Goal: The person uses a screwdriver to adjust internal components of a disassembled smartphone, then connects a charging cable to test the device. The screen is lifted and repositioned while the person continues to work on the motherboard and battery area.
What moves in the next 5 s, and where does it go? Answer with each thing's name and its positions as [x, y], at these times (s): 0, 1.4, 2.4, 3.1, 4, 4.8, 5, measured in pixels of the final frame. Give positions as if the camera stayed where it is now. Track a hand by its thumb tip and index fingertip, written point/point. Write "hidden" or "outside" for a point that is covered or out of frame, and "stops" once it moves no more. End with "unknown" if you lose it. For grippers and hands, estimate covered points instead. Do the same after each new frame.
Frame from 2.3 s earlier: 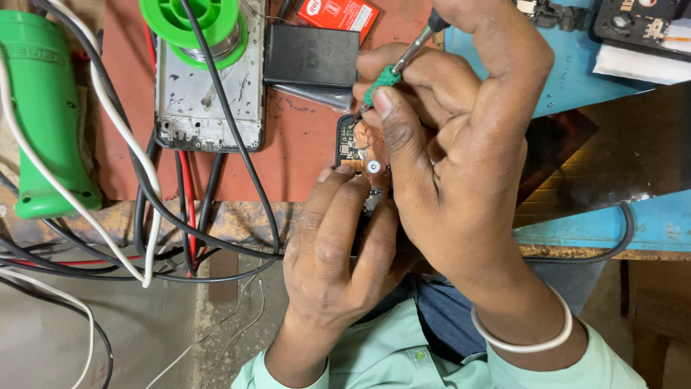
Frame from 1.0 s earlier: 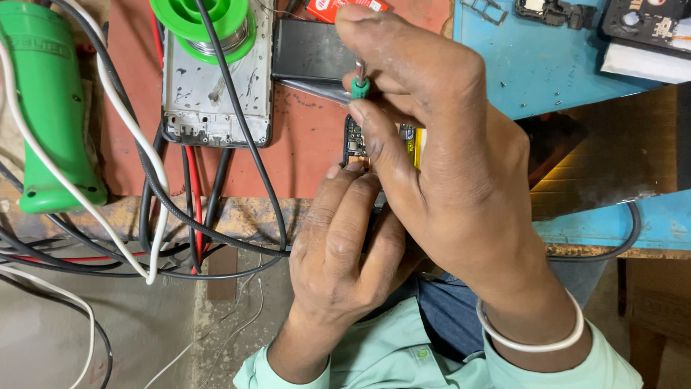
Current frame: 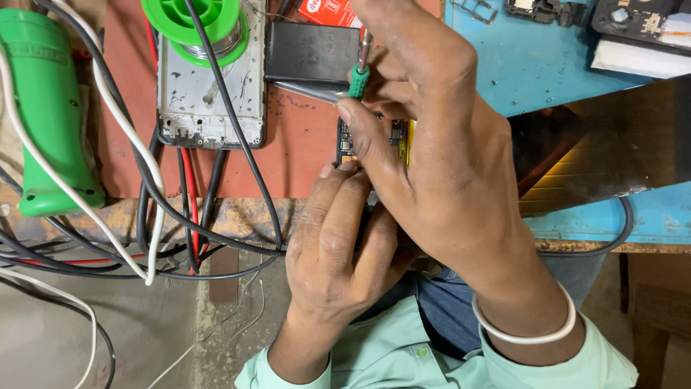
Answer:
green-grip precision screwdriver: [361, 71] [654, 213] [611, 204] [641, 214] [629, 231] [629, 221] [651, 214]
left hand: [409, 206]/[386, 189] [428, 218]/[386, 195] [434, 216]/[388, 193] [435, 213]/[388, 195] [431, 216]/[381, 192] stops
right hand: [363, 118]/[394, 59] [610, 227]/outside [568, 211]/[690, 190] [591, 205]/[619, 198] [582, 222]/outside [578, 220]/outside [604, 212]/[662, 197]

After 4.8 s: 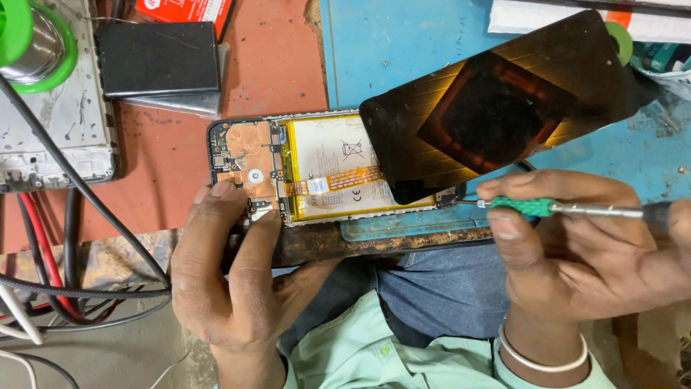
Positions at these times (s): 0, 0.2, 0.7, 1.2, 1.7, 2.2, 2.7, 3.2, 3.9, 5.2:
green-grip precision screwdriver: [555, 207] [579, 196] [553, 191] [554, 189] [554, 200] [551, 204] [556, 204] [554, 201] [559, 201] [557, 209]
right hand: [506, 206]/[671, 190] [527, 199]/[591, 173] [511, 183]/[528, 173] [509, 182]/[524, 175] [505, 189]/[521, 187] [505, 195]/[522, 187] [512, 187]/[533, 187] [509, 186]/[548, 183] [514, 184]/[599, 182] [517, 199]/[585, 182]

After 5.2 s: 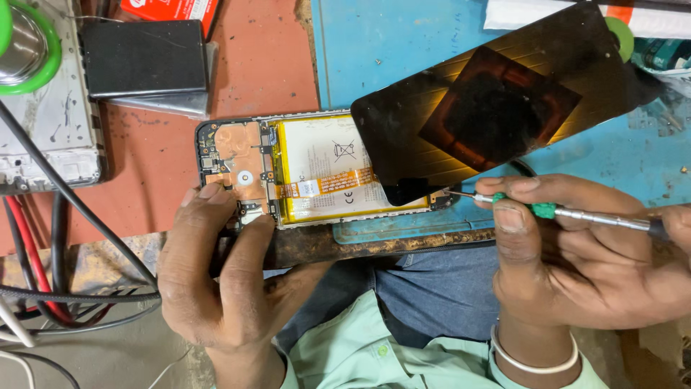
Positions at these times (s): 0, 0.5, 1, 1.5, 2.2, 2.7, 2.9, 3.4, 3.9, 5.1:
green-grip precision screwdriver: [556, 212] [557, 208] [559, 220] [557, 211] [556, 210] [557, 207] [558, 207] [536, 230] [519, 230] [517, 236]
left hand: [333, 227]/[258, 223] [328, 222]/[258, 220] [327, 225]/[258, 221] [327, 221]/[259, 219] [325, 218]/[258, 218] [329, 219]/[258, 219] [327, 220]/[259, 220] [323, 217]/[258, 219] [328, 217]/[263, 216] [333, 223]/[276, 206]
right hand: [515, 201]/[585, 184] [517, 183]/[556, 175] [516, 200]/[574, 192] [516, 201]/[646, 183] [512, 194]/[647, 177] [517, 196]/[655, 174] [511, 200]/[637, 180] [477, 247]/[540, 224] [486, 230]/[519, 211] [489, 215]/[515, 211]

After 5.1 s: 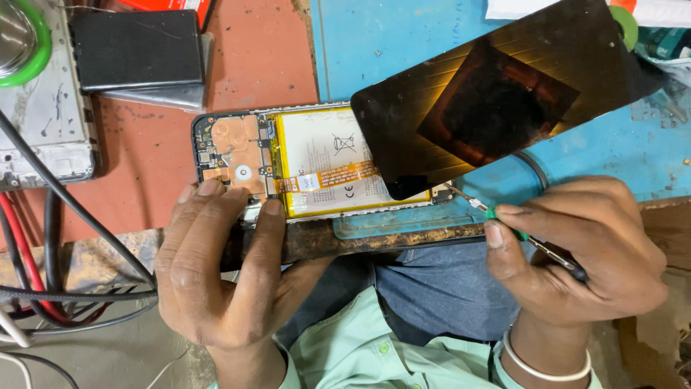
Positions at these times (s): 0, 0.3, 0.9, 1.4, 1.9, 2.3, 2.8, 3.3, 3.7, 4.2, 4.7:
green-grip precision screwdriver: [519, 231] [523, 229] [524, 227] [517, 229] [515, 227] [515, 230] [520, 228] [511, 233] [513, 234] [520, 221] [537, 219]
right hand: [491, 210]/[518, 205] [493, 210]/[518, 204] [494, 209]/[516, 206] [491, 208]/[515, 201] [487, 207]/[513, 200] [487, 208]/[512, 200] [488, 208]/[513, 206] [485, 208]/[512, 204] [490, 209]/[516, 206] [489, 200]/[513, 198] [506, 195]/[531, 192]

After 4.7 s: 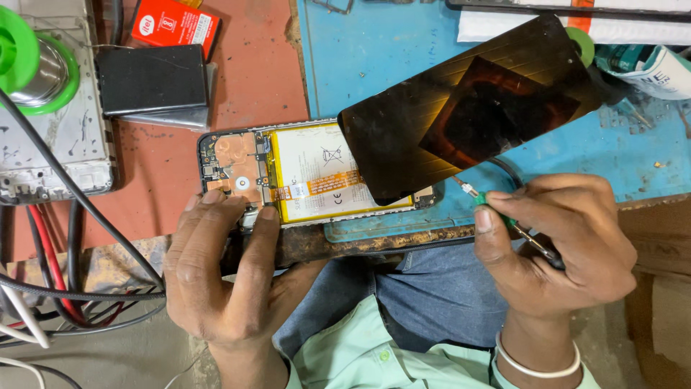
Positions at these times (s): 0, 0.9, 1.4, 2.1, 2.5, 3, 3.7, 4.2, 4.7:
green-grip precision screwdriver: [507, 220] [510, 212] [491, 205] [490, 207] [490, 196] [490, 200] [490, 197] [491, 203] [494, 203]
black phone display panel: [470, 109] [445, 86] stops
right hand: [478, 199]/[501, 197] [491, 217]/[514, 202] [459, 202]/[487, 189] [456, 196]/[488, 188] [459, 191]/[488, 187] [457, 195]/[487, 185] stops

